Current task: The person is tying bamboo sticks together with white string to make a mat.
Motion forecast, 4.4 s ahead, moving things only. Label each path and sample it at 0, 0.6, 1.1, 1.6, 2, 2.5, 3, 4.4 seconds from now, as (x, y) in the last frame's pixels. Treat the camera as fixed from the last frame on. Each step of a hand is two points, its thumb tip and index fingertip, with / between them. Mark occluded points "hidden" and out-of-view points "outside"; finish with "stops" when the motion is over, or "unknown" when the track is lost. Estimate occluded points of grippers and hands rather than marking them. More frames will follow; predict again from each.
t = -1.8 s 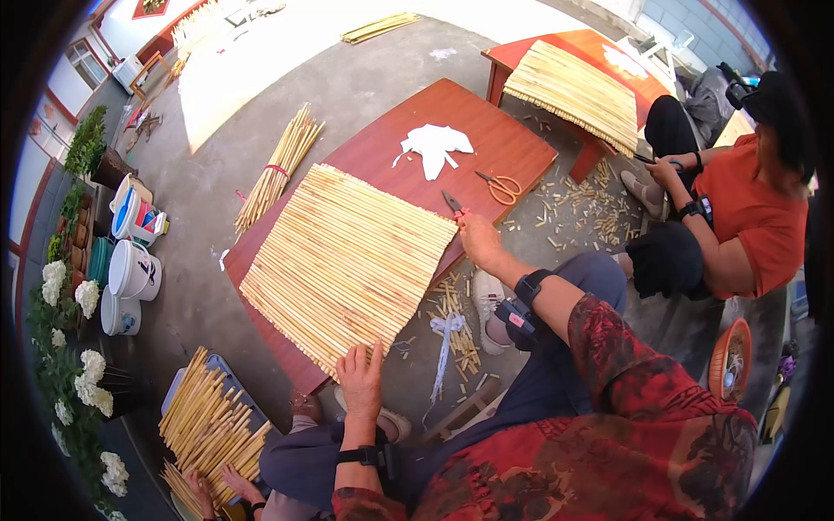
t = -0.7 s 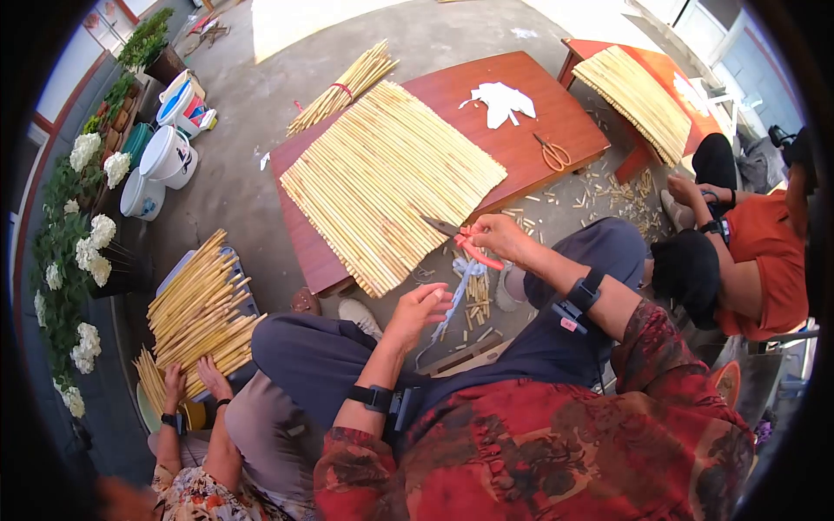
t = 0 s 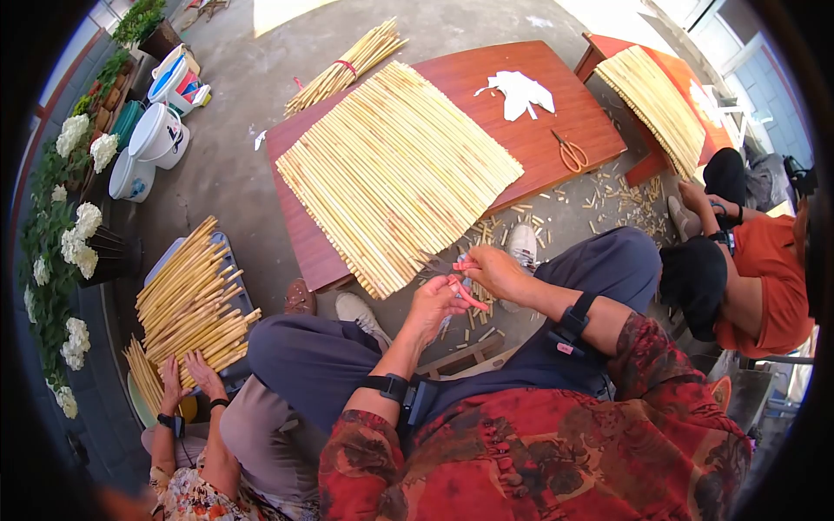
red-handled pliers: (455, 275) (445, 262) (443, 258) (444, 258) (431, 261) (422, 229) (456, 222) (540, 163)
needle with white string: hidden hidden hidden hidden hidden (386, 217) (420, 204) (419, 244)
left hand: (456, 284)/(461, 283) (451, 277)/(459, 269) (425, 275)/(430, 274) (421, 265)/(422, 258) (408, 266)/(404, 258) (403, 270)/(404, 259) (400, 248)/(391, 234) (421, 261)/(433, 262)
right hand: (466, 273)/(471, 267) (456, 275)/(459, 256) (462, 268)/(458, 251) (460, 268)/(456, 249) (450, 274)/(445, 253) (442, 246)/(444, 228) (470, 249)/(473, 237) (447, 223)/(443, 221)

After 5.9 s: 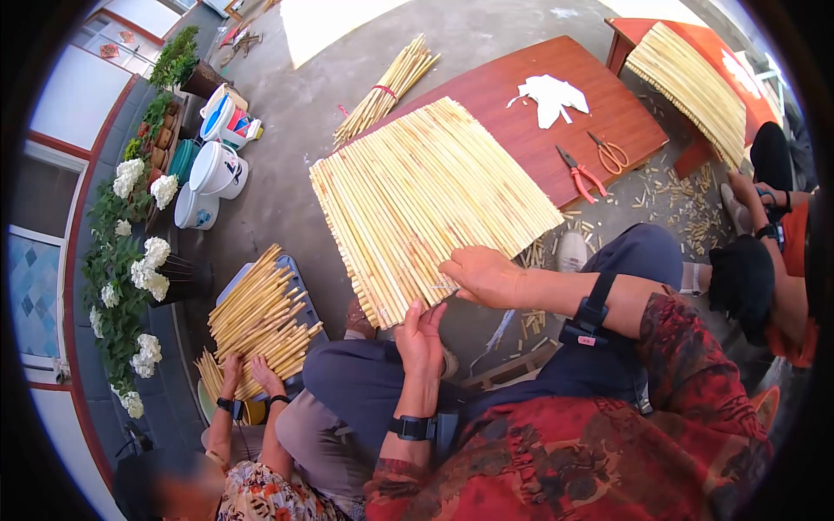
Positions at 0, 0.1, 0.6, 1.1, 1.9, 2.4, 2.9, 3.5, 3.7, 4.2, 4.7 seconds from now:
bamboo stick mat: (431, 206) (430, 217) (439, 234) (439, 233) (446, 231) (420, 220) (402, 197) (437, 219) (448, 221) (435, 227) (432, 233)
needle with white string: hidden hidden hidden hidden (439, 355) (420, 323) (390, 359) (422, 303) (435, 309) (435, 300) (394, 231)
left hand: (414, 306)/(409, 293) (412, 319)/(405, 303) (420, 343)/(412, 324) (417, 342)/(412, 323) (432, 346)/(425, 324) (409, 336)/(412, 332) (373, 416)/(379, 415) (403, 304)/(411, 287) (423, 311)/(421, 295) (428, 316)/(423, 298) (431, 318)/(428, 302)
right hand: (462, 299)/(452, 277) (463, 312)/(446, 286) (462, 329)/(454, 315) (458, 325)/(441, 308) (455, 325)/(442, 306) (438, 302)/(414, 276) (433, 278)/(402, 245) (441, 314)/(433, 295) (451, 319)/(444, 300) (442, 305)/(444, 307) (392, 188)/(393, 191)

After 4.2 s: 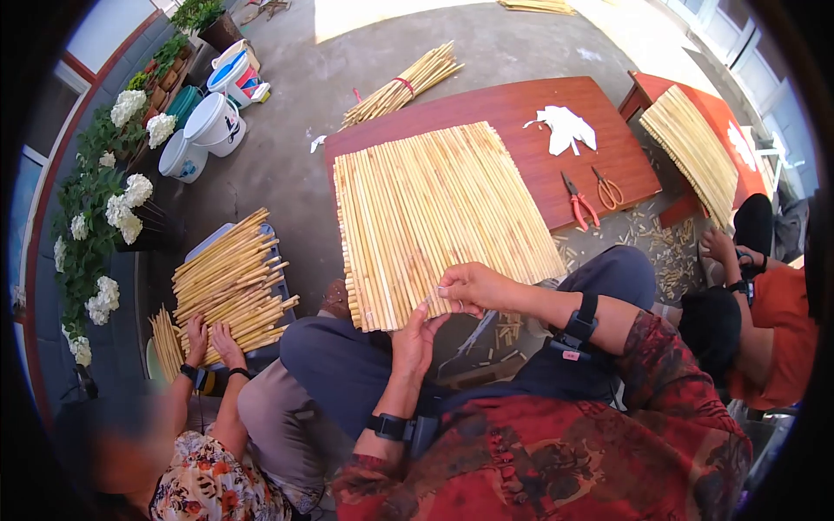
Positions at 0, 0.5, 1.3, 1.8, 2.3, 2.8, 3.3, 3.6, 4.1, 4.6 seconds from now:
bamboo stick mat: (440, 221) (432, 229) (427, 226) (420, 224) (431, 224) (441, 223) (434, 217) (437, 215) (442, 223) (446, 217)
needle with white string: (435, 290) (435, 208) (475, 231) (426, 310) (407, 260) (413, 284) (414, 273) (421, 260) (524, 245) (517, 245)
right hand: (443, 296)/(443, 300) (443, 166)/(439, 171) (436, 299)/(434, 292) (436, 315)/(448, 322) (408, 250)/(410, 260) (399, 288)/(398, 312) (380, 299)/(384, 323) (453, 251)/(464, 267) (558, 228)/(561, 221) (559, 221)/(554, 220)

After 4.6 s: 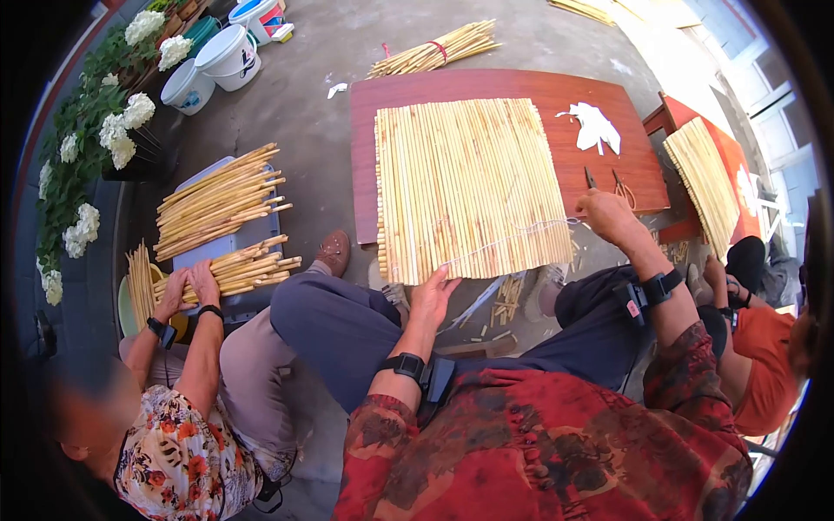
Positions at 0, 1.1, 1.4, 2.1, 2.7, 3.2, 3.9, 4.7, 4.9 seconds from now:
bamboo stick mat: (469, 188) (459, 186) (457, 178) (481, 194) (485, 202) (489, 198) (485, 195) (504, 194) (505, 190)
needle with white string: (534, 228) (500, 245) (501, 242) (472, 276) (476, 301) (482, 307) (475, 313) (479, 299) (476, 294)
left hand: (439, 273)/(434, 261) (439, 271)/(433, 258) (441, 269)/(430, 250) (439, 307)/(434, 281) (439, 326)/(429, 293) (441, 329)/(428, 298) (447, 338)/(444, 319) (447, 304)/(437, 266) (447, 303)/(433, 266)
right hand: (583, 212)/(577, 211) (516, 192)/(516, 193) (519, 197)/(523, 197) (487, 263)/(488, 257) (491, 289)/(494, 283) (484, 302)/(488, 293) (480, 299)/(483, 292) (483, 302)/(479, 289) (480, 301)/(472, 285)

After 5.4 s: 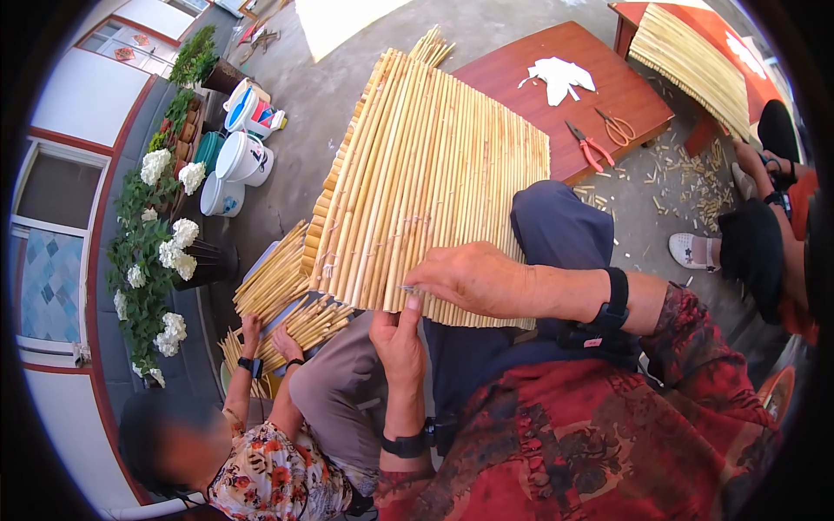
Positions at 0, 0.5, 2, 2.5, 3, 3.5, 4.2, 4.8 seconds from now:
bamboo stick mat: (430, 193) (428, 192) (422, 189) (486, 157) (536, 198) (529, 195) (509, 200) (511, 199)
needle with white string: (409, 288) (405, 286) (407, 289) (498, 297) hidden hidden hidden hidden
left hand: (413, 299)/(396, 276) (412, 300)/(399, 277) (421, 302)/(407, 281) (499, 293)/(464, 250) (535, 304)/(512, 247) (520, 301)/(497, 246) (515, 291)/(483, 243) (504, 292)/(485, 240)
right hand: (426, 293)/(418, 283) (424, 289)/(412, 280) (442, 287)/(430, 283) (521, 294)/(496, 279) (595, 298)/(581, 271) (579, 297)/(563, 283) (568, 291)/(552, 280) (560, 290)/(537, 275)

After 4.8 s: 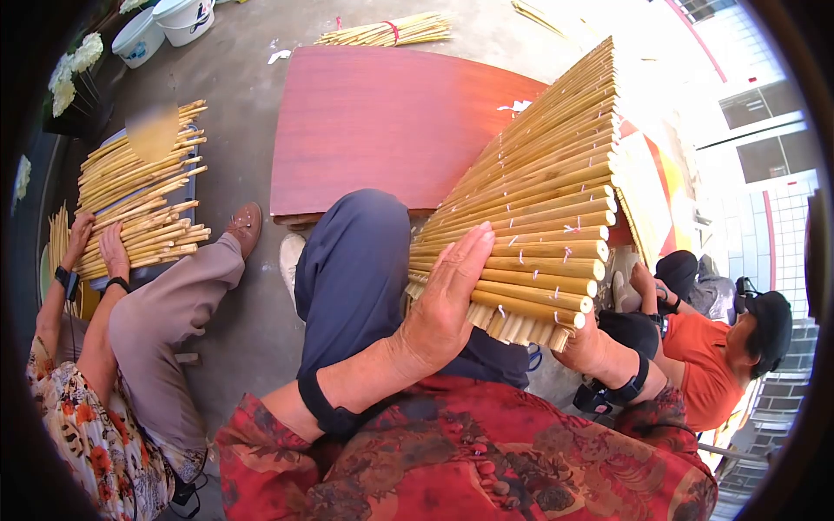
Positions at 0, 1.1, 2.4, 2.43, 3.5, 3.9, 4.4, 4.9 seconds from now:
bamboo stick mat: (532, 212) (532, 209) (535, 194) (535, 195) (592, 217) (495, 177) (419, 146) (422, 142)
left hand: (458, 299)/(487, 237) (454, 295)/(481, 229) (468, 295)/(491, 224) (469, 296)/(492, 225) (513, 270)/(549, 222) (455, 245)/(482, 214) (405, 231)/(420, 209) (406, 236)/(419, 206)
right hand: (521, 319)/(511, 297) (505, 313)/(491, 289) (520, 297)/(502, 283) (516, 298)/(499, 283) (678, 238)/(640, 201) (545, 231)/(526, 208) (461, 214)/(463, 204) (536, 198)/(542, 191)

